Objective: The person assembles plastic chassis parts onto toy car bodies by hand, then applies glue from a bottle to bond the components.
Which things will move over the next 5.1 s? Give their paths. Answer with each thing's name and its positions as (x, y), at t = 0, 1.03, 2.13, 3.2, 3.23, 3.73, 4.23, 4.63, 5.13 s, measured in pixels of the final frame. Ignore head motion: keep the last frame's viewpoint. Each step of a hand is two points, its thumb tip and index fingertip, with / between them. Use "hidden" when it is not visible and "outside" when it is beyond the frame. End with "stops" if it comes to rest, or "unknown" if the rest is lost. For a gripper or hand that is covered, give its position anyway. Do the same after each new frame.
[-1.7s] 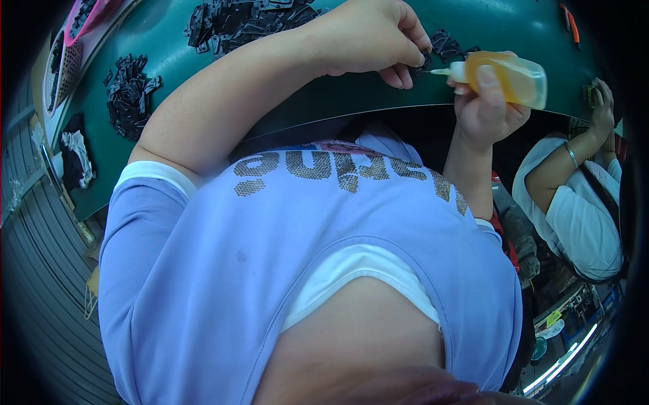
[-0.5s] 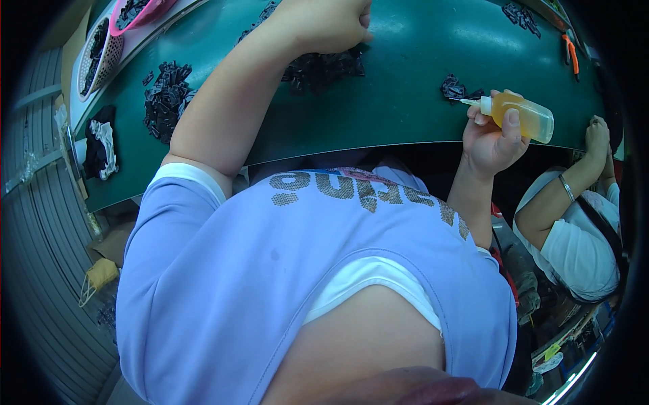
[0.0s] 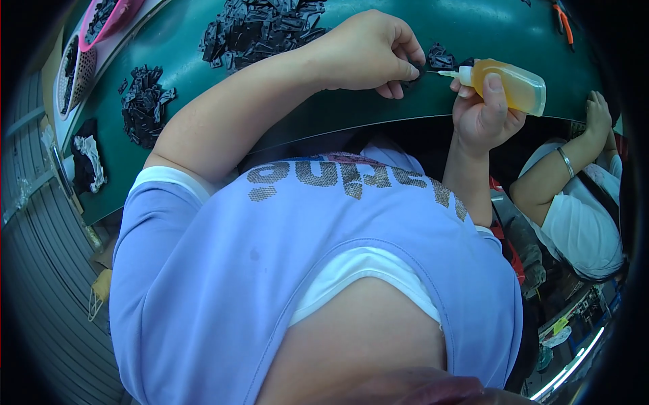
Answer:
glue bottle with amber liquid: (505, 86) (501, 83) (485, 85) (513, 77) (512, 77) (507, 74) (508, 75) (512, 83) (497, 90)
small black plastic chassis part: hidden hidden hidden hidden hidden hidden outside (418, 55) (416, 80)
left hand: (414, 73)/(415, 64) (414, 75)/(416, 75) (417, 69)/(419, 69) (329, 17)/(321, 11) (333, 14)/(326, 8) (359, 27)/(356, 19) outside (416, 63)/(412, 52) (414, 81)/(411, 70)
right hand: (494, 81)/(498, 71) (480, 72)/(485, 66) (459, 76)/(466, 66) (507, 71)/(500, 56) (506, 71)/(500, 56) (496, 68)/(497, 56) (495, 69)/(497, 57) (500, 76)/(501, 62) (476, 82)/(479, 69)

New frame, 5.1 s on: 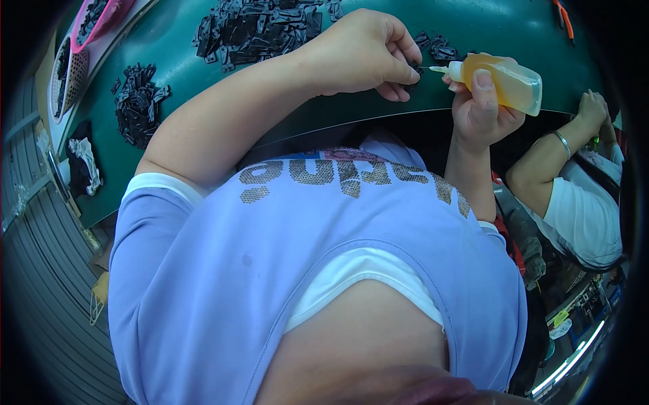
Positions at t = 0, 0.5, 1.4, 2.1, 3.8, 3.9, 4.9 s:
glue bottle with amber liquid: (500, 82) (497, 81) (491, 82) (527, 76) (514, 84) (514, 84) (506, 81)
small black plastic chassis part: (417, 72) (416, 72) (413, 71) (422, 58) hidden hidden hidden
small black plastic chassis part: hidden hidden hidden hidden (395, 55) (396, 58) (415, 68)
right hand: (479, 74)/(482, 61) (477, 70)/(478, 61) (471, 79)/(473, 61) (523, 72)/(509, 55) (500, 82)/(504, 57) (501, 81)/(504, 57) (487, 72)/(494, 55)

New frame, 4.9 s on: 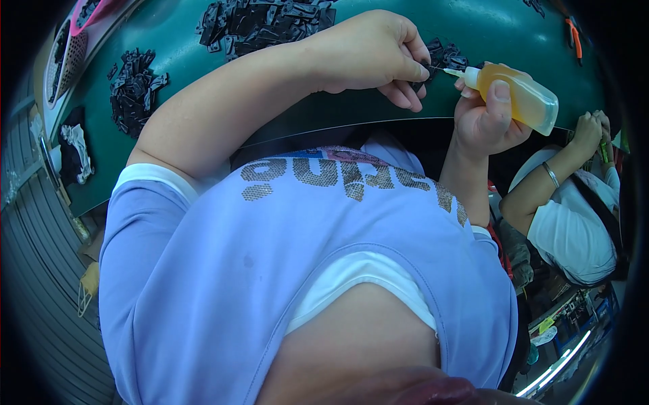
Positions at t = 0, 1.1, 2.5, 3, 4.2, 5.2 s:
glue bottle with amber liquid: (515, 96) (514, 97) (527, 85) (528, 87) (509, 91) (518, 90)
left hand: (426, 72)/(422, 70) (422, 67)/(422, 73) outside outside (414, 75)/(415, 70) (413, 71)/(415, 67)
right hand: (498, 85)/(505, 69) (500, 89)/(501, 76) (530, 90)/(511, 64) (527, 88)/(508, 61) (490, 79)/(493, 71) (501, 79)/(502, 70)

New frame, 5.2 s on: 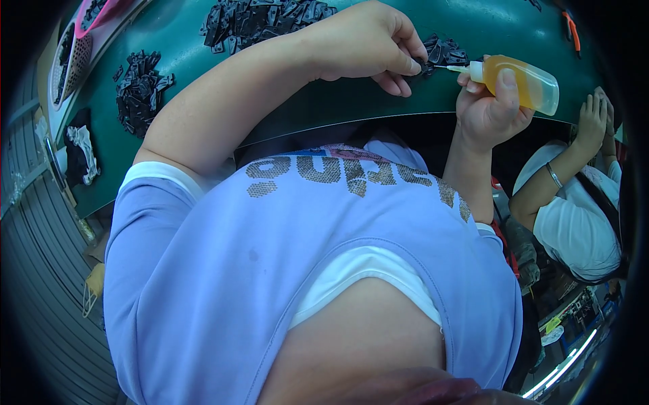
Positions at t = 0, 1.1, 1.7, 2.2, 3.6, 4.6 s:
glue bottle with amber liquid: (518, 83) (497, 78) (529, 92) (525, 90) (514, 85) (496, 76)
small black plastic chassis part: hidden hidden hidden (401, 10) (419, 70) (412, 67)
left hand: (415, 68)/(417, 64) (415, 64)/(416, 66) (375, 2)/outside (383, 4)/outside (415, 72)/(415, 70) (413, 70)/(411, 66)
right hand: (502, 73)/(502, 65) (514, 104)/(514, 62) (525, 90)/(509, 62) (513, 85)/(510, 61) (500, 77)/(497, 64) (474, 69)/(476, 59)

